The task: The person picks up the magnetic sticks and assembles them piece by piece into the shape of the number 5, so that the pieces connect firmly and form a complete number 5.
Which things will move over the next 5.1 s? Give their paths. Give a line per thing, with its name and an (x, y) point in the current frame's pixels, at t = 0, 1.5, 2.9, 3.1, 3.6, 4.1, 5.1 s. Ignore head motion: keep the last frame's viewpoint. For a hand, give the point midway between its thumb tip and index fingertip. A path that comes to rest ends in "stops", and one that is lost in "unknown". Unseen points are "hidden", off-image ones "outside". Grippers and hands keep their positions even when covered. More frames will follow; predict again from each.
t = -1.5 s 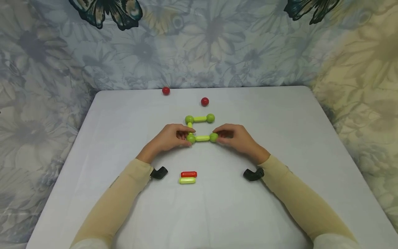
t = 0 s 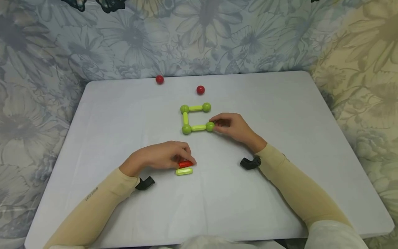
red magnetic stick: (186, 164) (211, 139) stops
red magnetic ball: (200, 90) (200, 90) (200, 90) (200, 90) (201, 91) (199, 95) (208, 125)
left hand: (193, 166) (217, 142) (213, 121) (207, 99) (206, 89) (206, 94) (213, 127)

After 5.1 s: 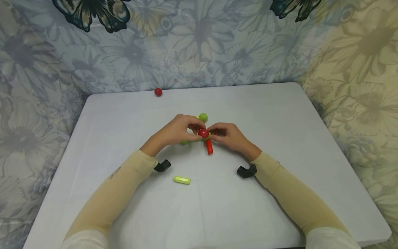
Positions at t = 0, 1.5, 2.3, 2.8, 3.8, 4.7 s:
red magnetic ball: (204, 133) (211, 158) stops
lime green magnetic stick: (182, 181) (182, 181) (182, 181) (182, 180) (193, 157) (197, 159)
left hand: (209, 135) (217, 159) (193, 169) (190, 181) (199, 159) (203, 161)
right hand: (213, 135) (214, 134) (218, 149) (215, 157) stops

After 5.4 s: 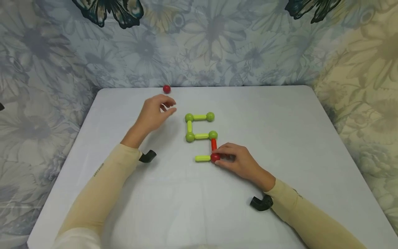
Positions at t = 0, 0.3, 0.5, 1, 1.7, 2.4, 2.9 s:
red magnetic ball: (167, 89) (167, 89) (166, 89) (168, 90) (168, 95) (182, 150) (186, 157)
left hand: (182, 108) (174, 91) (173, 88) (173, 90) (174, 95) (188, 150) (191, 159)

